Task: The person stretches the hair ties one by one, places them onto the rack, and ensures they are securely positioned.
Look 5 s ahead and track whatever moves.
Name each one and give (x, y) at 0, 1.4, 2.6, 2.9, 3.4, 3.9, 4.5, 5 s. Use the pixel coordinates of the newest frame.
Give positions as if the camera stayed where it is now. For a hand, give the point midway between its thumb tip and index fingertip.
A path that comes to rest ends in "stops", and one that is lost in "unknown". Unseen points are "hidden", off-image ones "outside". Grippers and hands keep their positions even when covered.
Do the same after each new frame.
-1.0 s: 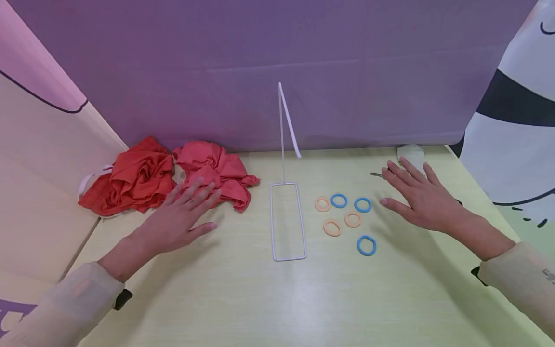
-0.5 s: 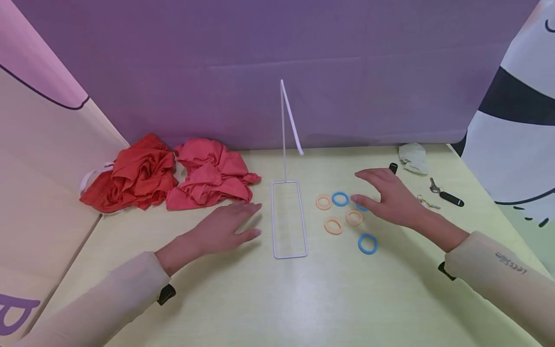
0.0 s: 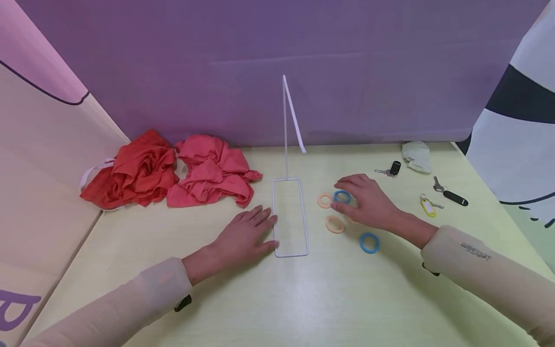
orange hair tie: (325, 200) (325, 200) (324, 198) (326, 186) (336, 158) (324, 165) (304, 139) (299, 116)
right hand: (324, 196) (315, 202) (315, 199) (316, 188) (326, 161) (314, 164) (296, 137) (292, 115)

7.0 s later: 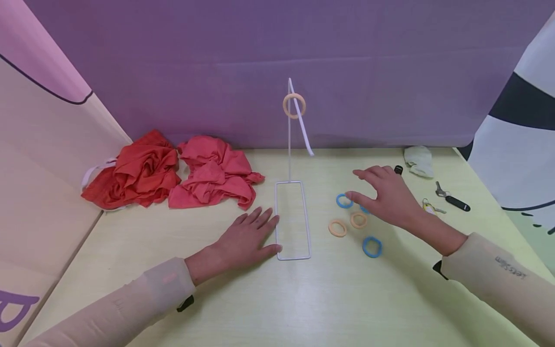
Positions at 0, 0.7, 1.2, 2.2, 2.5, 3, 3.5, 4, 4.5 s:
blue hair tie: (344, 200) (344, 200) (345, 200) (343, 197) (342, 189) (348, 165) (349, 169) (323, 159) (318, 145)
right hand: (342, 185) (335, 202) (335, 201) (333, 199) (331, 192) (338, 169) (339, 170) (316, 159) (310, 144)

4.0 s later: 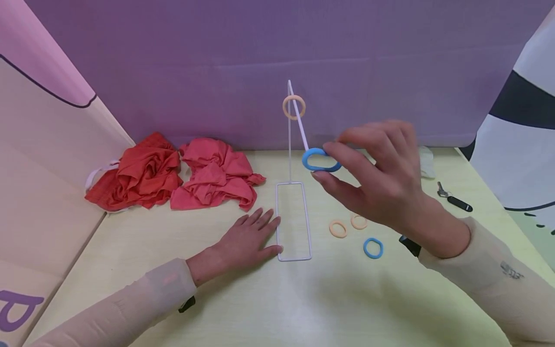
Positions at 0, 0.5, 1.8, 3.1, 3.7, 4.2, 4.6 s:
blue hair tie: (322, 160) (317, 145) (301, 111) (294, 112) stops
right hand: (313, 159) (308, 145) (294, 112) (356, 181) (366, 204) (363, 207) (359, 207)

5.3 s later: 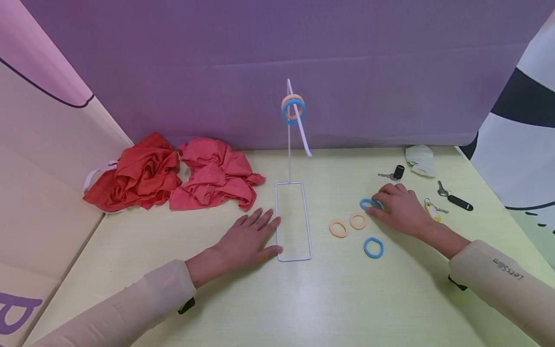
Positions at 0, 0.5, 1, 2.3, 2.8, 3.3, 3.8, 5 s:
blue hair tie: (371, 204) (368, 193) (356, 169) (309, 135) (304, 123) (302, 115) (295, 118) (295, 118)
right hand: (359, 205) (358, 195) (347, 171) (303, 134) (300, 123) (297, 116) (301, 119) (331, 225)

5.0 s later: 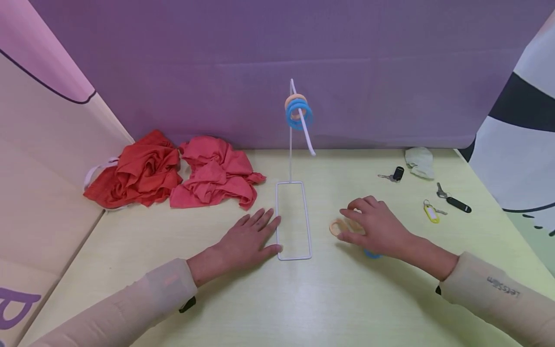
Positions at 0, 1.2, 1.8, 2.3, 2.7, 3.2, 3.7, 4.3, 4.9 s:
orange hair tie: (337, 228) (336, 227) (336, 216) (344, 179) (328, 166) (313, 142) (309, 129) (306, 118) (299, 120)
right hand: (331, 224) (327, 229) (328, 218) (333, 180) (319, 165) (306, 142) (306, 130) (303, 119) (330, 146)

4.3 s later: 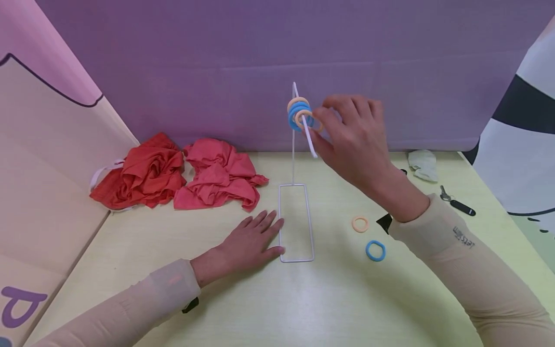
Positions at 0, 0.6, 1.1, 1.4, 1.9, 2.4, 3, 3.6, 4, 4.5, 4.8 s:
orange hair tie: (360, 224) (360, 224) (360, 224) (360, 224) (360, 224) (359, 223) (359, 221) (357, 186) (355, 175) (324, 158) (317, 145)
right hand: (305, 122) (332, 149) (353, 193) (353, 217) (350, 227) (350, 226) (349, 224) (347, 189) (337, 173) (312, 154) (310, 143)

